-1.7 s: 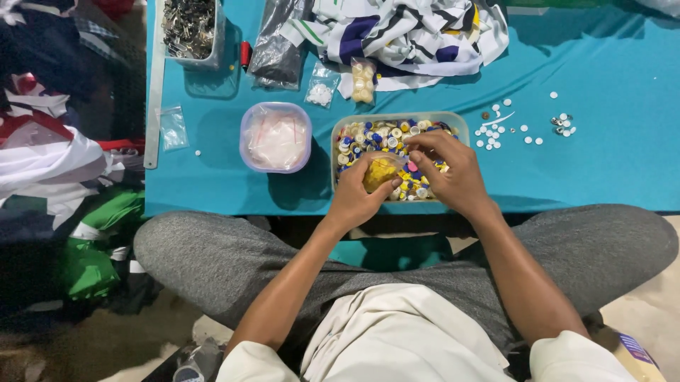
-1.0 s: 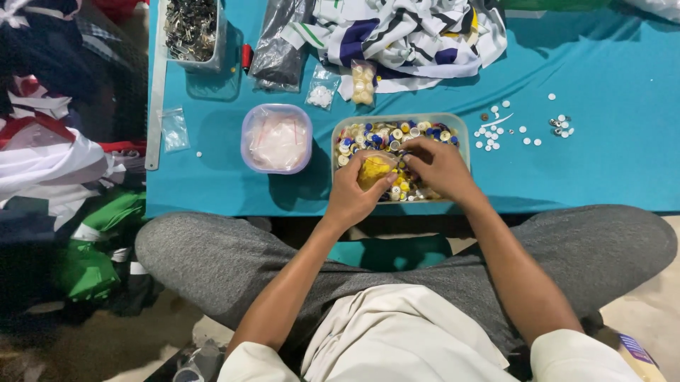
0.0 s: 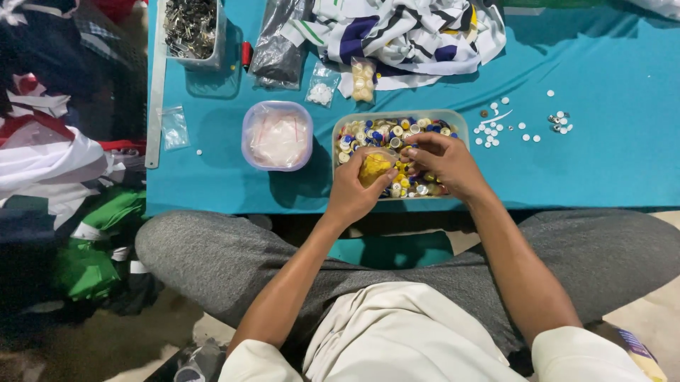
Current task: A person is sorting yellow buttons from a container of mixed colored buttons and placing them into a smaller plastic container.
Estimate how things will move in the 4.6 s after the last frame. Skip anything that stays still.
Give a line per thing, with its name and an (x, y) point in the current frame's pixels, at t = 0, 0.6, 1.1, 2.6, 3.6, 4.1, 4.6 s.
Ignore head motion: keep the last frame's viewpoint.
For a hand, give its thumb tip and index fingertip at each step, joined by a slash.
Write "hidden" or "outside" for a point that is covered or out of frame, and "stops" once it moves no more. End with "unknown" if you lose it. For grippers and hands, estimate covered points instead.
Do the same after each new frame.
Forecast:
left hand: (398, 173)/(384, 152) (402, 179)/(390, 157) (400, 181)/(389, 159) (400, 174)/(398, 162) stops

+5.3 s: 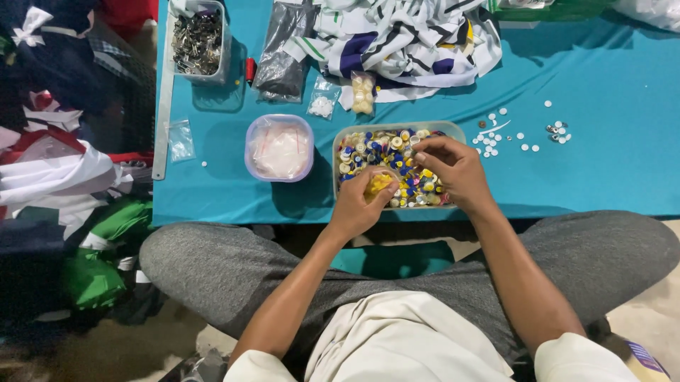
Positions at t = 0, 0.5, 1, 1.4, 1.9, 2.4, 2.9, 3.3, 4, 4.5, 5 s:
right hand: (416, 155)/(414, 144) (414, 156)/(412, 147) (403, 181)/(395, 170) (412, 173)/(401, 161) (415, 169)/(405, 159) (417, 170)/(405, 162) (419, 168)/(409, 167) (412, 168)/(404, 159) (410, 162)/(405, 154) (414, 159)/(412, 139) (413, 164)/(407, 148)

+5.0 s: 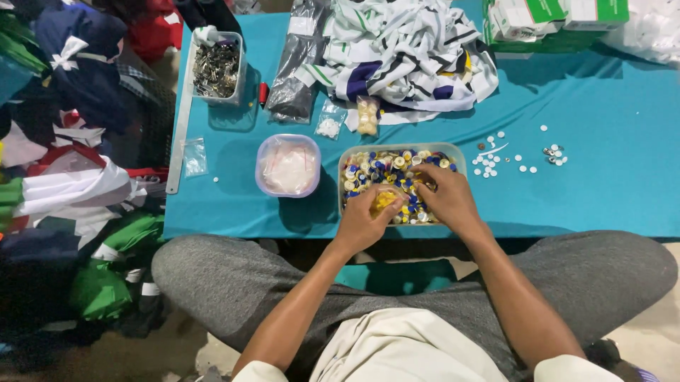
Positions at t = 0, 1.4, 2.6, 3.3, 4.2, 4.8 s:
small clear bag of yellow buttons: (388, 198) (388, 202) (381, 197) (367, 190) (374, 195) (381, 199)
left hand: (406, 202)/(402, 193) (400, 210)/(402, 195) (399, 198)/(391, 191) (379, 184)/(383, 191) (390, 190)/(390, 190) (399, 199)/(394, 191)
right hand: (415, 183)/(409, 168) (401, 201)/(394, 194) (406, 198)/(400, 191) (414, 190)/(407, 180) (418, 181)/(412, 173) (405, 189)/(406, 179)

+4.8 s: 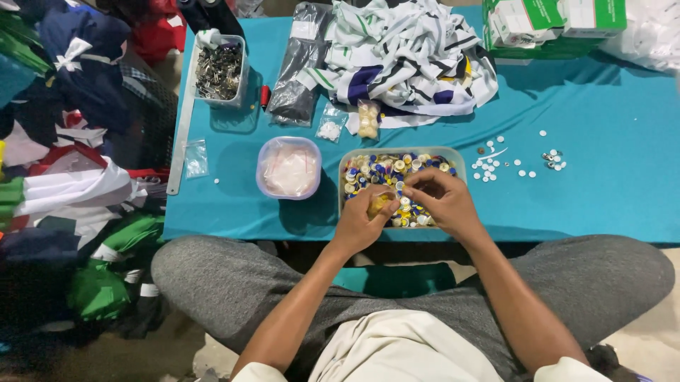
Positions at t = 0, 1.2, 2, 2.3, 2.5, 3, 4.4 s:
left hand: (399, 201)/(394, 193) (394, 214)/(395, 193) (388, 217)/(392, 200) stops
right hand: (404, 191)/(406, 182) (399, 208)/(386, 201) (403, 211)/(390, 199) (402, 208)/(390, 197) (402, 209)/(388, 198) (407, 203)/(394, 192) (403, 210)/(391, 197)

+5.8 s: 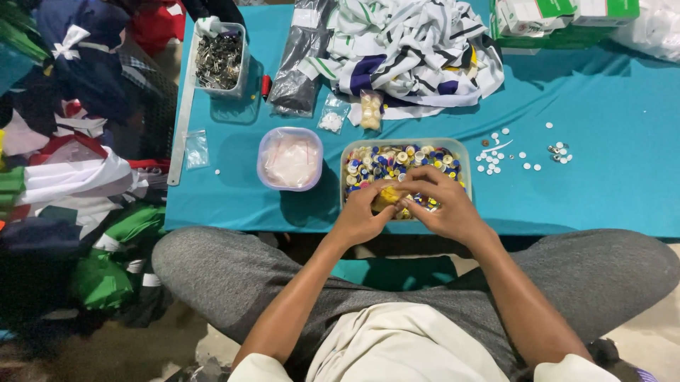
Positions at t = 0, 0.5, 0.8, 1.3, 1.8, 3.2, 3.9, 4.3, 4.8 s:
small clear bag of yellow buttons: (390, 195) (389, 196) (390, 197) (389, 197) (389, 196) (373, 180) stops
left hand: (395, 204)/(400, 181) (396, 203)/(404, 188) (398, 203)/(406, 184) (394, 205)/(405, 183) (398, 200)/(401, 181) (389, 188)/(379, 165) (391, 190)/(382, 167) stops
right hand: (403, 201)/(396, 188) (406, 199)/(395, 191) (403, 201)/(396, 194) (403, 199)/(395, 192) (406, 197)/(396, 188) (405, 189)/(403, 172) (417, 176)/(409, 161) (417, 173)/(412, 164) (422, 163)/(416, 158)

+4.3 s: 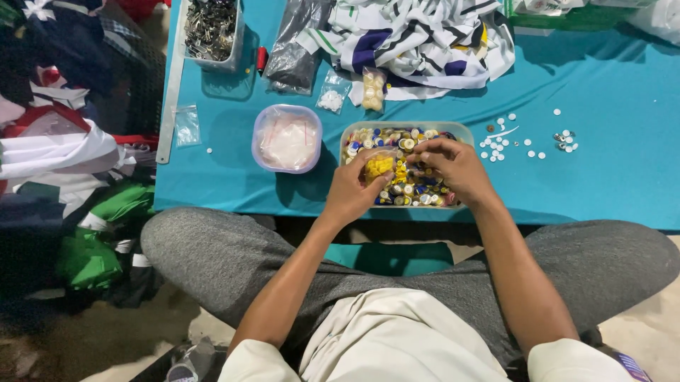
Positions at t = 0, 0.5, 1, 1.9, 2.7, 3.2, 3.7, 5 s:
small clear bag of yellow buttons: (379, 164) (380, 166) (381, 166) (381, 167) (381, 167) (381, 168) (380, 169) (390, 181)
left hand: (394, 176)/(385, 150) (394, 177)/(385, 152) (394, 176)/(388, 152) (394, 177)/(388, 151) (394, 178)/(387, 152) (394, 178)/(389, 151) (392, 178)/(391, 151) (400, 193)/(394, 170)
right hand: (420, 157)/(415, 148) (426, 147)/(420, 141) (425, 153)/(416, 149) (435, 155)/(427, 158) (437, 145)/(429, 142) (437, 146)/(430, 143) (436, 155)/(428, 136) (399, 174)/(388, 157)

